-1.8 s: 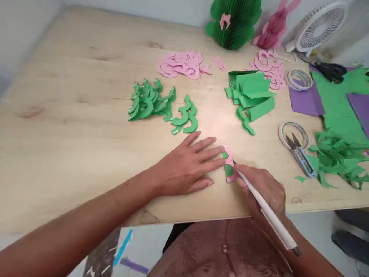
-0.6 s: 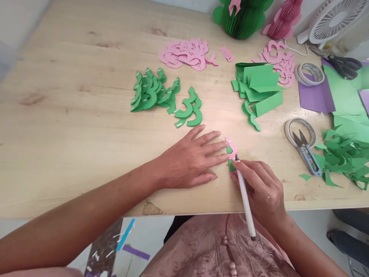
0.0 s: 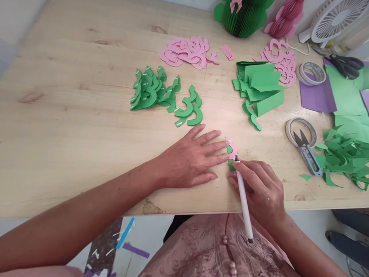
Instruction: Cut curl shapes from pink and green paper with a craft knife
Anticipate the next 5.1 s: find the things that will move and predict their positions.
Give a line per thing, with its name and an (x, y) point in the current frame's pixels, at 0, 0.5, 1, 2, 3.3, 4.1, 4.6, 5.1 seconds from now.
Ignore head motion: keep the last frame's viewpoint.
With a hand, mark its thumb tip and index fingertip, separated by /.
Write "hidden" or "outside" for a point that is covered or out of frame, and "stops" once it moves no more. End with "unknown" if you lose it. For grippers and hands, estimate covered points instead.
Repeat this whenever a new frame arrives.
white pen-style craft knife: (244, 199) (243, 198) (250, 200) (244, 197) (261, 219) stops
left hand: (216, 175)/(229, 158) (216, 176)/(229, 159) (215, 175)/(229, 159) (216, 175)/(229, 159) (215, 175)/(227, 159) (218, 180)/(228, 167) (219, 186)/(230, 175) (218, 186)/(231, 176)
right hand: (237, 175)/(230, 165) (236, 174)/(231, 166) (239, 175)/(231, 165) (241, 173)/(231, 165) (245, 188)/(234, 176) stops

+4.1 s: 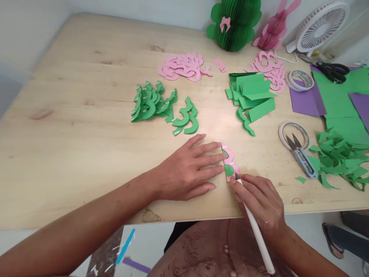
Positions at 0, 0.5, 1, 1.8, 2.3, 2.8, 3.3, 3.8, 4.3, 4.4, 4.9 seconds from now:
white pen-style craft knife: (254, 225) (254, 224) (254, 224) (257, 225) (279, 184) (273, 180) (270, 180) stops
left hand: (214, 186)/(224, 172) (216, 191)/(226, 180) stops
right hand: (240, 193)/(229, 183) (240, 194)/(229, 182) (240, 194)/(229, 182) (242, 192)/(230, 182) (240, 172)/(239, 168) (236, 169)/(236, 170) stops

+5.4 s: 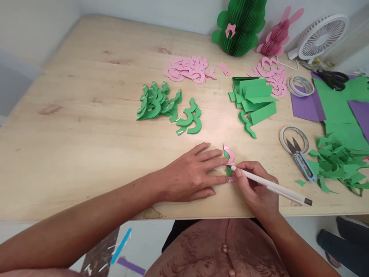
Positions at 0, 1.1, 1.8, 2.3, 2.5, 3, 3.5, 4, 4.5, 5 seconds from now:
white pen-style craft knife: (270, 184) (272, 186) (275, 188) (276, 188) (276, 189) (277, 189) (279, 189) (280, 189) stops
right hand: (237, 171)/(236, 172) (239, 171)/(238, 172) (240, 171)/(241, 173) (241, 171)/(242, 175) (241, 172)/(242, 175) (242, 172)/(242, 175) (242, 172)/(243, 175) (243, 172)/(244, 176) stops

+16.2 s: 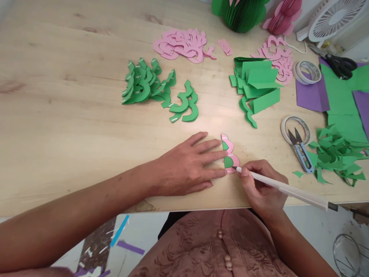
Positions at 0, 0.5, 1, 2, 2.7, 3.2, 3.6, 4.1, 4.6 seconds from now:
white pen-style craft knife: (285, 187) (286, 188) (284, 192) (278, 194) (278, 194) (282, 188) (288, 187) (275, 180) (271, 181)
right hand: (243, 169)/(243, 175) (242, 168)/(243, 169) (245, 167)/(243, 161) (244, 167)/(240, 161) (244, 167)/(239, 162) (245, 166)/(241, 160) (244, 165)/(243, 165) (237, 164)/(235, 164) (236, 164)/(232, 161)

